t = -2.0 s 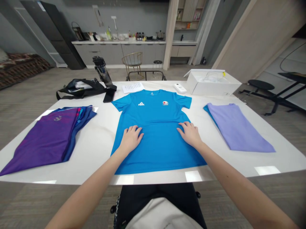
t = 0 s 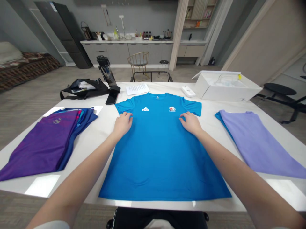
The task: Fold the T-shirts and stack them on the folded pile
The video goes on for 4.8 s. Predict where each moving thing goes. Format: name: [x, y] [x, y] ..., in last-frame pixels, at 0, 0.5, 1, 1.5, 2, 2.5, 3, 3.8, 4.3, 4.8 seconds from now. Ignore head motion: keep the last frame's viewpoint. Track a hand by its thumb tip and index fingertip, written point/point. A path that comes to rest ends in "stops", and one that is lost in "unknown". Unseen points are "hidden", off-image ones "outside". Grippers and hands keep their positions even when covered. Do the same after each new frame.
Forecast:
bright blue T-shirt with chest logos: [160, 139] [156, 137] [159, 136] [163, 138] [163, 136] [165, 134] [162, 136] [156, 134] [152, 135] [151, 134]
left hand: [132, 118]/[132, 116] [122, 109]/[121, 109] [141, 104]/[142, 103] [172, 100]/[172, 98] [176, 97]/[177, 95] [175, 94]/[176, 94] [164, 99]/[161, 99] [156, 101]/[155, 103] [148, 100]/[146, 99] [141, 99]/[142, 97]
right hand: [180, 118]/[180, 117] [159, 111]/[160, 110] [178, 107]/[179, 107] [200, 106]/[199, 105] [202, 104]/[203, 104] [200, 99]/[200, 101] [169, 100]/[167, 99] [170, 94]/[169, 94] [171, 97]/[169, 96] [167, 94]/[167, 93]

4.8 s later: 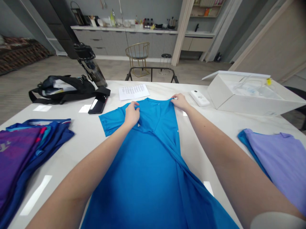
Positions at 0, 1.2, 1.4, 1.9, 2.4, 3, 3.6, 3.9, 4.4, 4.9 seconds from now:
bright blue T-shirt with chest logos: [149, 158] [151, 181] [154, 184] [147, 192] [140, 213] outside outside outside outside [138, 213]
left hand: [138, 108]/[139, 105] [160, 145]/[163, 139] [161, 159]/[166, 151] [177, 198]/[182, 184] outside outside outside outside outside outside
right hand: [172, 100]/[172, 99] [171, 140]/[170, 137] [172, 161]/[172, 156] [201, 208]/[197, 191] outside outside outside outside outside outside

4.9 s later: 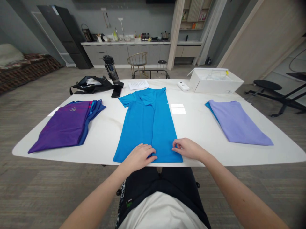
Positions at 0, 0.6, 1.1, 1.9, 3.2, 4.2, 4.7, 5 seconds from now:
bright blue T-shirt with chest logos: [147, 122] [148, 124] [149, 124] [148, 121] [150, 121] [156, 118] [157, 120] [157, 122]
left hand: [157, 155]/[155, 153] [145, 104]/[146, 104] [145, 94]/[142, 95] [128, 95]/[127, 95] [143, 89]/[145, 88] unknown
right hand: [173, 147]/[174, 148] [166, 105]/[166, 106] [163, 89]/[163, 88] [148, 88]/[147, 89] [158, 92]/[159, 95] [162, 87]/[163, 89] [164, 87]/[165, 88] [165, 90]/[166, 89]

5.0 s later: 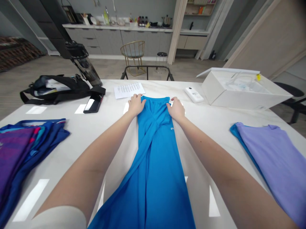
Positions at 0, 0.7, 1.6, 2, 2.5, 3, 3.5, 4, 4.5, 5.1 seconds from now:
bright blue T-shirt with chest logos: [155, 156] [154, 185] [155, 214] outside outside outside outside outside outside outside
left hand: [145, 100]/[143, 96] [136, 176]/[131, 170] outside outside outside outside outside outside outside outside
right hand: [168, 104]/[170, 101] [148, 167]/[143, 158] outside outside outside outside outside outside outside outside

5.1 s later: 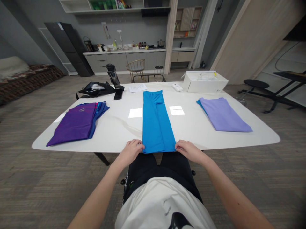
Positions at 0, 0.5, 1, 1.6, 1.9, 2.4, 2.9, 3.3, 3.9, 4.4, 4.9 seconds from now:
bright blue T-shirt with chest logos: [157, 120] [157, 120] [156, 115] [155, 111] [155, 109] [155, 104] stops
left hand: [141, 149]/[144, 150] [144, 149]/[145, 150] [142, 134]/[145, 134] [147, 123]/[146, 124] [146, 115]/[147, 116] [147, 94]/[147, 95] [146, 91]/[144, 89] [144, 95]/[145, 95] [147, 93]/[146, 88] [154, 95]/[153, 93] [154, 93]/[151, 91]
right hand: [178, 148]/[176, 151] [178, 147]/[175, 148] [173, 133]/[172, 133] [169, 123]/[170, 123] [169, 114]/[170, 115] [166, 95]/[168, 96] [160, 90]/[161, 90] [162, 93]/[160, 93] [160, 92]/[160, 89] [157, 93]/[158, 92] [157, 93]/[160, 91]

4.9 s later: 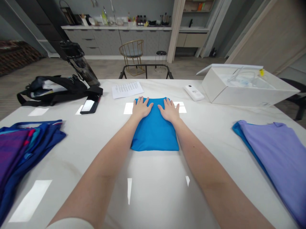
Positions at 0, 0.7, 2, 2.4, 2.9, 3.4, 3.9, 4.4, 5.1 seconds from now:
bright blue T-shirt with chest logos: [155, 124] [155, 125] [153, 125] [153, 125] [153, 125] [154, 125] [155, 138] [164, 212] [161, 176]
left hand: [153, 104]/[149, 98] [156, 113]/[154, 107] [151, 144]/[149, 131] [146, 162]/[145, 145] [154, 169]/[156, 151] [128, 162]/[133, 155] [125, 181]/[130, 174] outside [138, 151]/[135, 142]
right hand: [159, 105]/[163, 99] [158, 110]/[157, 104] [161, 141]/[164, 128] [162, 161]/[163, 143] [158, 169]/[156, 151] [182, 161]/[176, 150] [187, 177]/[181, 171] outside [175, 148]/[179, 141]

